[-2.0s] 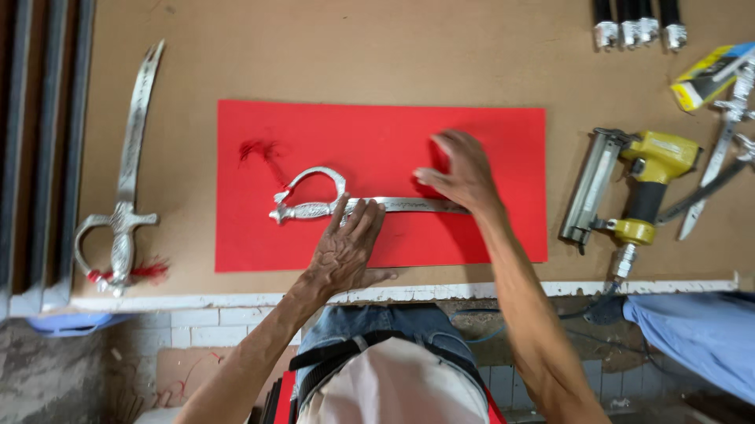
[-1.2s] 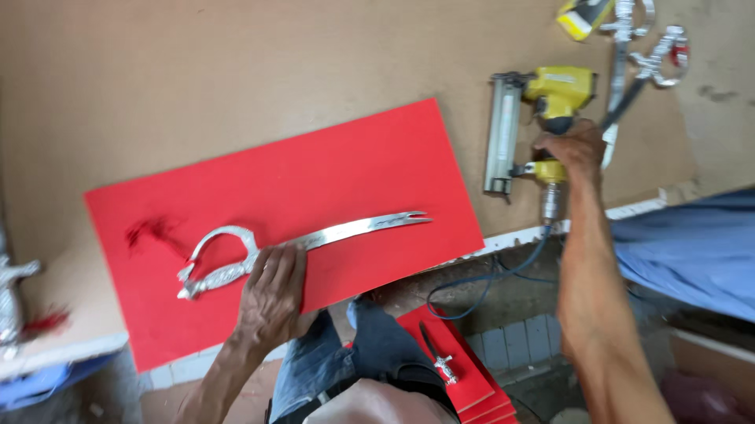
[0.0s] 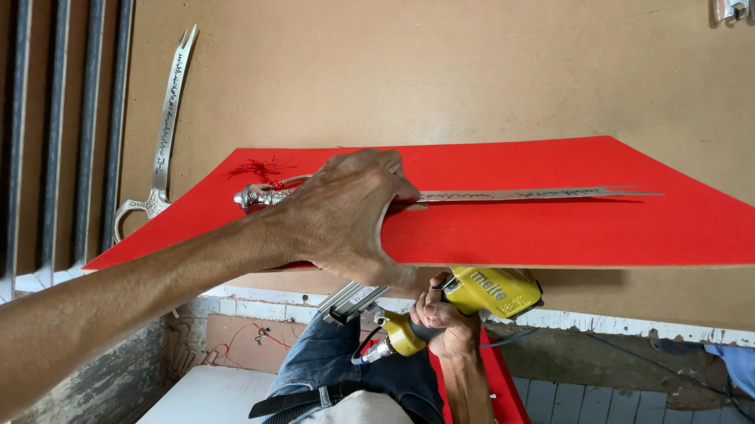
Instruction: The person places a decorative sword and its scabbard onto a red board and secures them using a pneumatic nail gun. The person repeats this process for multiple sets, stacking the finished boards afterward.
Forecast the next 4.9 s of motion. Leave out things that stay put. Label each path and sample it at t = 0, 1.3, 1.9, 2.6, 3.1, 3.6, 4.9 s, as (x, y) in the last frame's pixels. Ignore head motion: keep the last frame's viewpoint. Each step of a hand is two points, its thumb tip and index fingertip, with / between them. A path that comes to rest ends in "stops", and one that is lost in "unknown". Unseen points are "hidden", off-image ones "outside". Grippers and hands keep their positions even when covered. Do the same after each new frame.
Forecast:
red board: (419, 203) (404, 206) (446, 209) (394, 263) (388, 260) stops
silver sword with red tassel: (431, 197) (428, 247) (455, 274) (378, 272) (445, 205) stops
black scabbard with silver ends: outside outside outside outside (622, 59) (513, 193) (293, 353)
yellow pneumatic nail gun: (431, 304) (603, 302) (669, 293) stops
left hand: (414, 287)/(391, 208) (379, 288)/(395, 202) (360, 198)/(372, 130) (372, 210)/(365, 183) (371, 217)/(364, 186) (439, 184)/(440, 178) (324, 333)/(315, 294)
right hand: (434, 312)/(434, 281) (616, 275)/(614, 281) (463, 423)/(458, 423) (562, 270)/(569, 257) (602, 117)/(613, 118) (563, 236)/(584, 221) (434, 331)/(450, 306)

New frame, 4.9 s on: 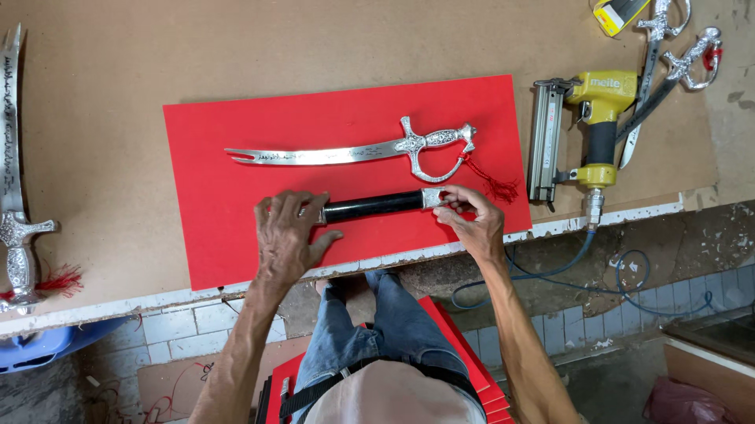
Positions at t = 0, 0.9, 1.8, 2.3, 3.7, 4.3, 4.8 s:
red board: (348, 183) (348, 183) (339, 193) (351, 180) (396, 116) (397, 114) (402, 114)
silver sword with red tassel: (354, 154) (354, 154) (370, 155) (368, 148) (404, 63) stops
black scabbard with silver ends: (354, 208) (357, 206) (383, 199) (377, 191) (409, 71) (406, 72) (406, 78)
yellow pneumatic nail gun: (584, 132) (584, 132) (584, 132) (602, 103) (386, 207) (381, 215) (384, 218)
left hand: (338, 235)/(324, 198) (391, 248)/(383, 204) (393, 257)/(400, 207) (384, 248)/(398, 197) (409, 143)/(408, 95) (408, 143)/(403, 98) (412, 143)/(405, 103)
right hand: (436, 214)/(446, 189) (434, 212)/(445, 194) (372, 142)/(387, 88) (598, 118)/(627, 109) (403, 212)/(400, 190) (403, 221)/(407, 229) (405, 222)/(409, 229)

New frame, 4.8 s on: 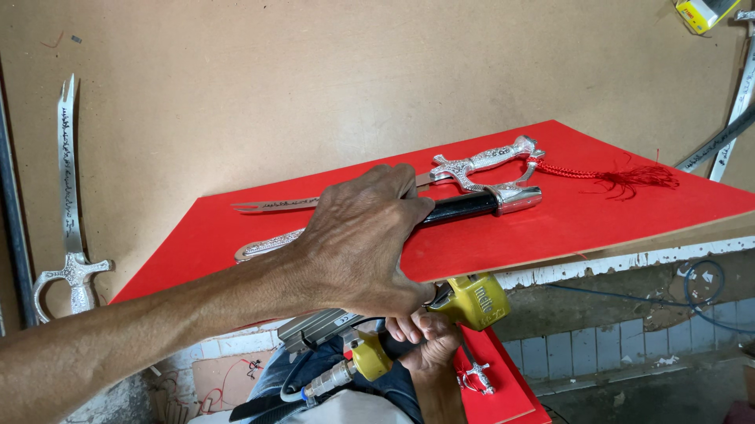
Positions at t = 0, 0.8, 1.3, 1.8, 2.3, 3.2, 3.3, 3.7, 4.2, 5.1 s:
red board: (413, 210) (421, 213) (420, 215) (420, 217) (418, 229) (403, 215) (392, 207) (371, 215) (373, 209) (324, 210)
silver sword with red tassel: (399, 185) (404, 191) (403, 193) (402, 193) (404, 201) (394, 192) (387, 190) (366, 183) (360, 183) (333, 169)
black scabbard with silver ends: (395, 220) (404, 227) (403, 229) (403, 231) (397, 240) (406, 246) (400, 246) (379, 228) (382, 216) (345, 214)
yellow pneumatic nail gun: (403, 323) (400, 330) (388, 335) (371, 347) (451, 330) (527, 370) (542, 380) (476, 349) (339, 342) (566, 225)
left hand: (416, 290)/(407, 221) (428, 303)/(403, 245) (420, 305)/(409, 239) (419, 308)/(400, 251) (416, 321)/(421, 230) (416, 314)/(426, 243) (364, 296)/(374, 251) (318, 319)/(315, 238) (325, 328)/(308, 240) (295, 302)/(300, 210)
right hand: (429, 327)/(435, 333) (430, 329)/(438, 338) (420, 339)/(424, 343) (401, 349)/(404, 345) (461, 332)/(463, 308) (546, 385)/(552, 359) (554, 400)/(561, 374) (489, 368)/(488, 342) (370, 340)/(361, 312) (566, 214)/(559, 207)

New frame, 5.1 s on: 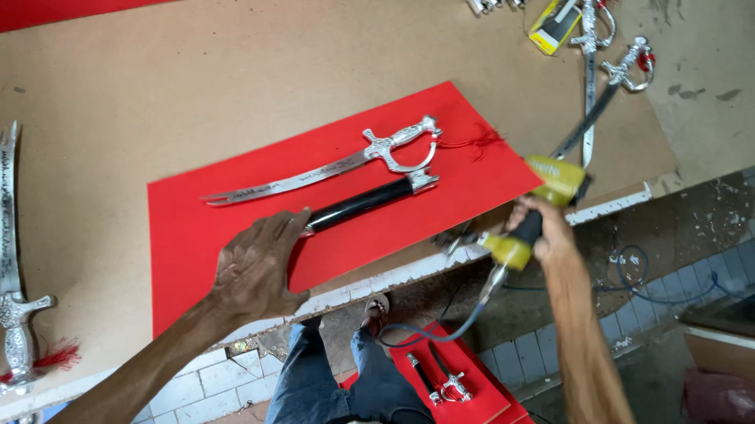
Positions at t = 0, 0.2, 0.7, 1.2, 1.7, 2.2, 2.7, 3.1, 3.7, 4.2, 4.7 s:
red board: (324, 206) (327, 203) (429, 224) outside outside (478, 422) outside hidden hidden hidden hidden
silver sword with red tassel: (330, 170) (333, 175) (430, 191) outside outside (484, 405) outside hidden hidden hidden hidden
black scabbard with silver ends: (340, 212) (335, 222) (422, 246) outside outside (471, 407) hidden hidden hidden hidden hidden
yellow pneumatic nail gun: (525, 214) (588, 147) (672, 167) stops
red board: (59, 12) (59, 12) (59, 12) (59, 12) (59, 12) (59, 12) (59, 12) (59, 12) outside outside (437, 96)
left hand: (299, 296)/(298, 211) (289, 295)/(301, 214) (358, 306)/(388, 241) (609, 423)/(664, 405) (464, 365)/(480, 355) (441, 346)/(447, 332) (502, 378)/(507, 357) (327, 232)/(320, 216) outside outside (336, 174)/(309, 160)
right hand: (524, 204)/(518, 200) (553, 172)/(576, 153) (564, 204)/(560, 195) outside outside outside (572, 366)/(581, 355) (575, 177)/(579, 155) outside outside (633, 24)/outside

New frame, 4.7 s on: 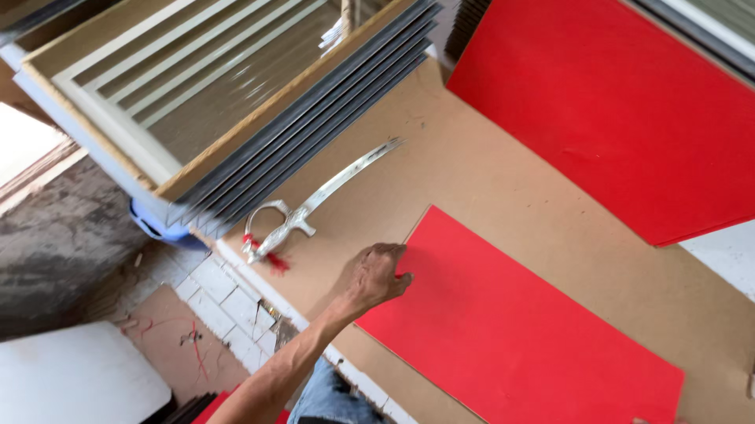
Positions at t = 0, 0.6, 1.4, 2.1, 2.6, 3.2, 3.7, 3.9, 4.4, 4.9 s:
red board: (513, 336) outside outside outside outside outside outside outside outside outside
silver sword with red tassel: (319, 198) (311, 245) (370, 361) (411, 397) (446, 327) (449, 381) (458, 385) (461, 382) (469, 391) (461, 396)
left hand: (404, 265)/(399, 236) (306, 266)/(301, 251) (383, 302)/(403, 299) (393, 310)/(413, 327) (389, 285)/(389, 297) (377, 309)/(397, 297) (398, 343)/(411, 316) (411, 351)/(418, 317) (402, 349)/(418, 320) (402, 352)/(416, 323)
right hand: (696, 396)/(730, 391) (457, 400)/(470, 372) (382, 379)/(392, 352) (393, 364)/(385, 352) (463, 409)/(488, 393) (500, 379)/(518, 368) (496, 374)/(510, 360) (499, 379)/(513, 365) (407, 387)/(443, 335) (536, 383)/(566, 376)

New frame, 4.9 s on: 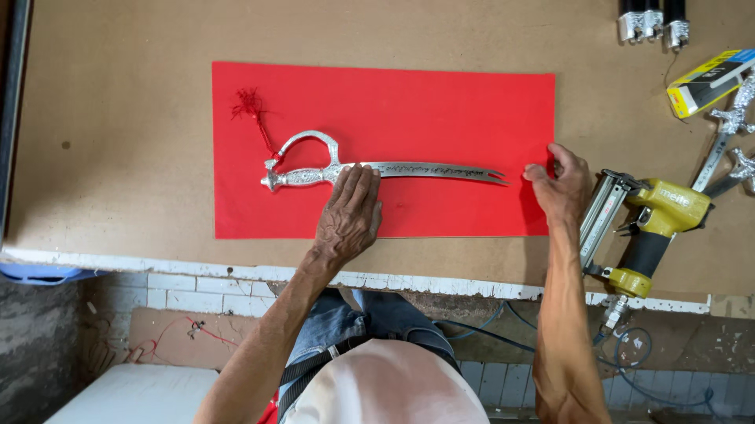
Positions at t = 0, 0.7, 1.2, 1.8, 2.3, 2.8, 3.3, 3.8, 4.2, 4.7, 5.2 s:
yellow pneumatic nail gun: (639, 233) (639, 233) (639, 233) (714, 211) (495, 261) (418, 226) (408, 234) (396, 235) (492, 241) (742, 198) (742, 198)
red board: (383, 153) (395, 152) (390, 163) (434, 131) (443, 133) (443, 141) (443, 148) (448, 150) (454, 148) (456, 135) (408, 153)
silver sword with red tassel: (382, 170) (397, 158) (421, 160) (454, 127) (460, 112) (466, 111) (462, 121) (470, 122) (471, 122) (469, 120) (410, 130)
left hand: (380, 203)/(375, 171) (401, 211)/(390, 164) (421, 226)/(422, 161) (436, 189)/(440, 128) (428, 172)/(427, 111) (439, 187)/(418, 129) (436, 207)/(410, 144) (444, 207)/(426, 135) (435, 198)/(427, 133) (434, 179)/(447, 115) (341, 90)/(333, 45)
right hand: (527, 168)/(554, 146) (530, 110)/(545, 86) (452, 110)/(483, 74) (716, 229)/(729, 221) (492, 281)/(494, 253) (418, 236)/(417, 240) (416, 242)/(417, 250) (413, 239)/(414, 242) (502, 246)/(501, 255) (674, 162)/(661, 168) (403, 333)/(400, 330)

